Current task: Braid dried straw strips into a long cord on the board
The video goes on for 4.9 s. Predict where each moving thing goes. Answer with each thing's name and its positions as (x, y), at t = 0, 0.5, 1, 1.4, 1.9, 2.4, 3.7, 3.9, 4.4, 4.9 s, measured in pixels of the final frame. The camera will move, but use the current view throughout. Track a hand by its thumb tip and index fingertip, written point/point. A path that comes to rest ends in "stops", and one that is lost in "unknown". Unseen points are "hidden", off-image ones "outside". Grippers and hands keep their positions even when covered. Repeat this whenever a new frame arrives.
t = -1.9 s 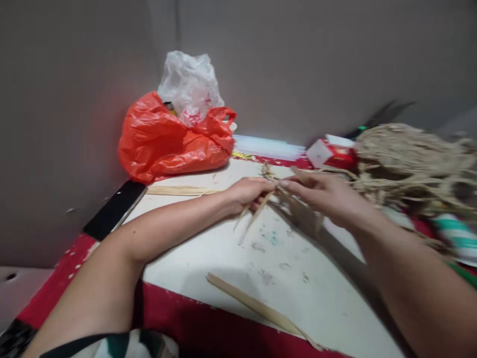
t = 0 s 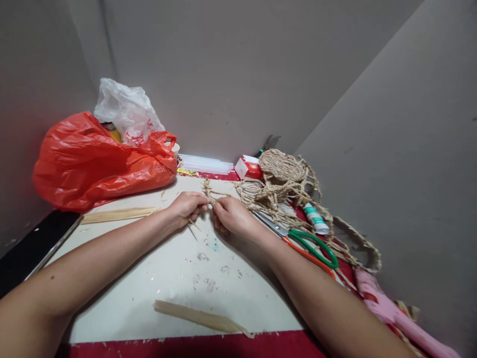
left hand: (210, 202)/(208, 204) (212, 203)/(209, 206) (211, 204)/(210, 206) (211, 204)/(211, 207) (211, 205)/(210, 209) (211, 206)/(211, 211) (215, 204)/(214, 205) (213, 206)/(215, 206) (206, 209)/(208, 215) (208, 218)/(206, 222)
right hand: (211, 205)/(213, 219) (215, 201)/(222, 217) (215, 208)/(219, 214) (213, 205)/(223, 212) (213, 208)/(219, 211) (212, 208)/(218, 217) (210, 198)/(216, 211) (210, 200)/(217, 211) (208, 207)/(211, 213) (209, 206)/(220, 210)

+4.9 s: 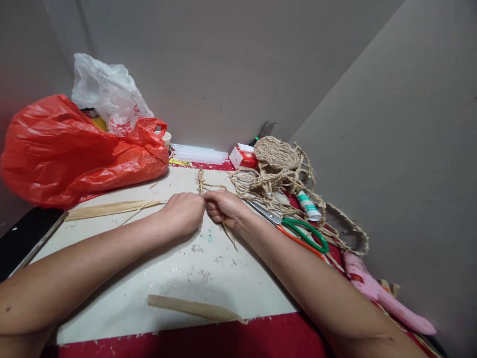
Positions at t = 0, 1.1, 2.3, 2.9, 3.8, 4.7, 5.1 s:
left hand: (201, 210)/(200, 213) (204, 199)/(202, 205) (207, 201)/(196, 204) (207, 199)/(202, 203) (204, 221)/(207, 219) (205, 199)/(203, 208) (207, 202)/(200, 208)
right hand: (202, 198)/(213, 201) (203, 199)/(207, 207) (202, 217)/(207, 228) (202, 192)/(209, 204) (203, 202)/(218, 204) (206, 204)/(208, 209) (210, 207)/(213, 215)

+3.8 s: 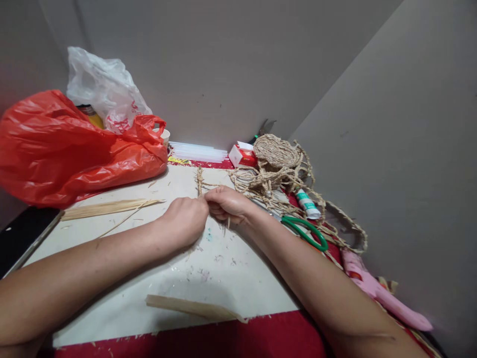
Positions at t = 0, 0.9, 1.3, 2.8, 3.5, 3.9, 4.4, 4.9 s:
flat dried straw strip: (192, 307) (192, 307) (192, 307) (208, 247) (198, 242) (238, 201) (195, 254) (195, 254)
left hand: (204, 220)/(206, 218) (205, 198)/(202, 207) (206, 201)/(199, 207) (203, 199)/(200, 207) (205, 197)/(203, 207) (204, 194)/(204, 203) (204, 195)/(203, 203) (205, 195)/(200, 202)
right hand: (202, 201)/(217, 203) (205, 202)/(208, 207) (210, 206)/(213, 214) (201, 216)/(208, 220) (198, 214)/(204, 216) (253, 174)/(259, 181) (206, 223)/(219, 230) (213, 208)/(216, 217)

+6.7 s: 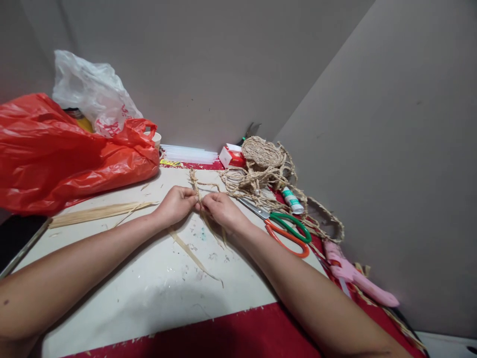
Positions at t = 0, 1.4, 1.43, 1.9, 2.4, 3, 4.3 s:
left hand: (199, 200)/(200, 208) (201, 199)/(198, 192) (201, 200)/(198, 194) (196, 201)/(202, 201) (200, 212)/(205, 203) (201, 199)/(201, 204) (200, 206)/(197, 210)
right hand: (204, 202)/(206, 211) (196, 194)/(200, 206) (196, 195)/(201, 207) (201, 200)/(204, 205) (198, 202)/(210, 207) (201, 202)/(205, 206) (208, 207)/(212, 216)

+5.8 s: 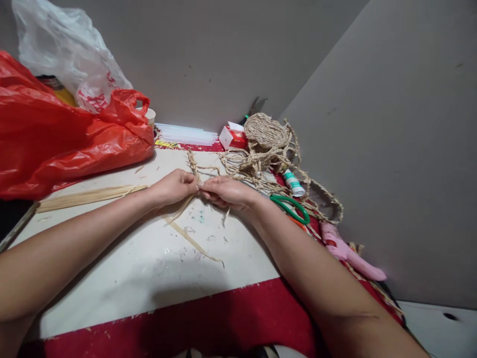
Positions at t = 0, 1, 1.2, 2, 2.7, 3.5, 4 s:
left hand: (204, 190)/(200, 197) (202, 184)/(201, 192) (199, 180)/(202, 187) (199, 189)/(195, 196) (202, 189)/(194, 194) (203, 190)/(197, 197) (196, 192)/(191, 201)
right hand: (196, 184)/(208, 196) (201, 184)/(208, 190) (201, 183)/(204, 188) (202, 190)/(204, 199) (197, 204)/(201, 216) (196, 185)/(210, 196) (197, 188)/(207, 195)

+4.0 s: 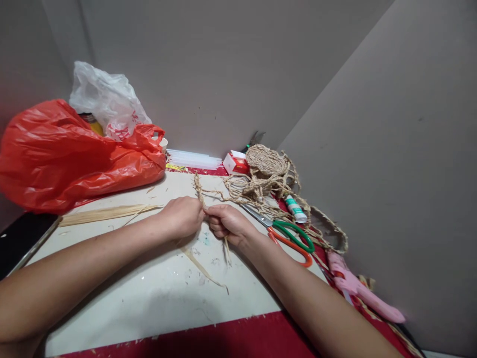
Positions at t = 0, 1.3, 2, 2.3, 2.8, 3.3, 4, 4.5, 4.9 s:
braided straw cord: (199, 192) (204, 188) (204, 190) (207, 195) (207, 202) (203, 197) (201, 191) stops
flat dried straw strip: (195, 262) (152, 233) (176, 217) (184, 226) (203, 201) (188, 230) (176, 234) (176, 234) (181, 236)
left hand: (203, 214)/(197, 221) (180, 207)/(182, 207) (198, 200)/(197, 189) (203, 208)/(204, 197) (205, 209)/(212, 206) (206, 213)/(205, 203) (205, 210)/(206, 212) (204, 208)/(204, 216) (205, 206)/(205, 215)
right hand: (204, 210)/(213, 217) (216, 201)/(219, 205) (213, 204)/(215, 209) (212, 204)/(214, 209) (211, 204)/(215, 209) (210, 206)/(214, 212) (208, 206)/(212, 212) stops

